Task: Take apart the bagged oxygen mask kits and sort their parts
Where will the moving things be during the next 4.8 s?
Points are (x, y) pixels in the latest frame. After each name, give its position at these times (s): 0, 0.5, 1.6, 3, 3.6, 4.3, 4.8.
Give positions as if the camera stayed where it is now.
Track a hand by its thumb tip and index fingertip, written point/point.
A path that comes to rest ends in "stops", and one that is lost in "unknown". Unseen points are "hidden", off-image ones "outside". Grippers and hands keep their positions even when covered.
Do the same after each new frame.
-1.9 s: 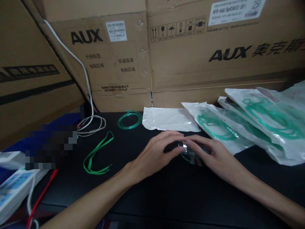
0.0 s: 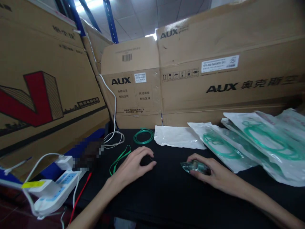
clear green oxygen mask: (194, 167) (196, 166) (194, 165) (173, 149) (176, 150) stops
metal nose clip: (161, 165) (139, 168) (143, 165) stops
left hand: (155, 164)/(155, 160) (138, 175)/(143, 159) (115, 182)/(119, 175) (171, 141)/(171, 144) (171, 137)/(170, 139) (238, 155)/(233, 155) (234, 158)/(235, 163)
right hand: (190, 171)/(188, 168) (191, 171)/(188, 166) (191, 173)/(184, 162) (171, 156)/(165, 145) (180, 146)/(174, 142) (302, 120)/(287, 123) outside

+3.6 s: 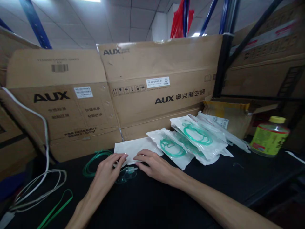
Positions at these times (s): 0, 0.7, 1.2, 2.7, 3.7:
white and clear kit bag: hidden (220, 123) (216, 124) (130, 139) (136, 138)
green elastic strap: hidden hidden hidden (128, 131) (134, 133)
left hand: (126, 157)/(128, 158) (180, 157)/(179, 156) (178, 160)/(181, 163) (133, 141)/(132, 135) (139, 146)/(137, 140)
right hand: (137, 164)/(132, 162) (202, 121)/(198, 123) (222, 124)/(222, 127) (164, 126)/(163, 133) (157, 137)/(157, 139)

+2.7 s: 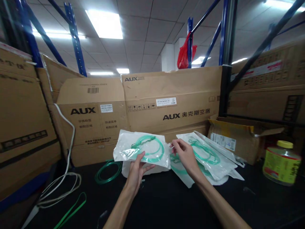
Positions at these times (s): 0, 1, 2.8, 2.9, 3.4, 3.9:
white and clear kit bag: (142, 149) (146, 150) hidden (133, 155) (141, 161) (147, 160)
coiled green tubing: (150, 149) (154, 152) (192, 132) stops
clear green oxygen mask: (131, 153) (134, 153) (173, 153) (173, 153) (174, 154) (177, 158)
left hand: (145, 151)/(143, 146) (149, 157)/(147, 151) unknown
right hand: (172, 141)/(171, 147) (165, 151)/(165, 153) (201, 133)/(201, 139) (202, 133)/(201, 140) (201, 133)/(201, 139) (200, 133)/(199, 138)

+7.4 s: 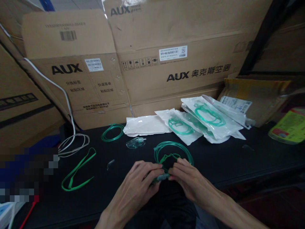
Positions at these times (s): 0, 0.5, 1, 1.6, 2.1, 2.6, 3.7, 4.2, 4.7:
coiled green tubing: (173, 157) (175, 158) (169, 162) (172, 162) stops
clear green oxygen mask: (158, 176) (131, 169) (122, 148) (153, 156) (154, 158) (158, 157) (158, 154) (158, 158) (161, 156)
green elastic strap: (169, 157) (155, 167) (140, 163) (156, 168) (153, 152) (151, 148) (156, 155) (156, 163) (160, 162)
metal nose clip: hidden hidden hidden (141, 158) (145, 162) (151, 158) (153, 152) (150, 158) (152, 156)
left hand: (157, 179)/(164, 174) (136, 171)/(141, 163) (127, 152)/(124, 137) (160, 164)/(158, 149) (157, 167)/(151, 148) (149, 156)/(156, 156) (153, 150)/(158, 148) (152, 152)/(156, 155) (151, 150)/(159, 151)
right hand: (172, 174)/(169, 181) (172, 170)/(170, 172) (171, 175)/(164, 171) (166, 170)/(162, 151) (165, 155)/(160, 148) (166, 156)/(161, 147) (169, 156)/(160, 148) (172, 164)/(152, 157) (172, 164)/(156, 151)

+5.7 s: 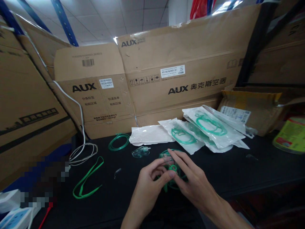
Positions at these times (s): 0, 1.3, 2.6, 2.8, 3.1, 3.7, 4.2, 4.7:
clear green oxygen mask: (169, 162) (174, 154) (187, 154) (184, 154) (182, 155) (177, 159) (171, 166) (167, 168)
green elastic strap: (171, 173) (171, 172) (169, 205) (118, 195) (90, 169) (81, 185) (86, 179) (86, 179)
metal nose clip: (167, 160) (172, 153) hidden hidden hidden (170, 154) (166, 161) (161, 167)
left hand: (175, 171)/(173, 160) (167, 169)/(168, 172) (168, 183)/(167, 197) (122, 161)/(122, 170) (91, 158)/(91, 161) (109, 172)/(112, 165) (133, 166)/(136, 168) (160, 161)/(165, 165)
right hand: (174, 169)/(167, 150) (181, 155)/(175, 147) (180, 156)/(183, 148) (178, 155)/(182, 148) (175, 157)/(178, 150) (172, 164)/(171, 152) (167, 175)/(164, 159) (168, 177)/(160, 158)

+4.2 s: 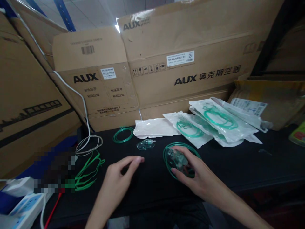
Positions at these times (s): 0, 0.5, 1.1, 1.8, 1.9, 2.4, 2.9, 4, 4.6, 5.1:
clear green oxygen mask: (178, 160) (174, 161) (177, 159) (177, 161) (178, 162) (182, 166) (185, 164) (183, 172) (183, 169) (184, 170)
metal nose clip: (172, 155) (168, 160) (171, 158) (171, 162) (171, 163) (175, 163) (178, 157) (177, 169) (168, 167) (169, 169)
left hand: (138, 158)/(141, 160) (166, 154)/(172, 158) (173, 160)/(178, 160) (172, 164)/(180, 161) (173, 164)/(180, 161) (175, 163)/(176, 160) (179, 164)/(179, 165) (181, 179)/(182, 162) (172, 174)/(175, 162) (173, 178)/(176, 165)
right hand: (174, 168)/(170, 152) (175, 170)/(166, 151) (175, 162)/(170, 150) (176, 162)/(171, 154) (176, 163)/(170, 156) (177, 164)/(171, 162) (180, 158)/(172, 155) (178, 163)/(172, 170) (179, 173)/(175, 173) (177, 169)/(179, 178)

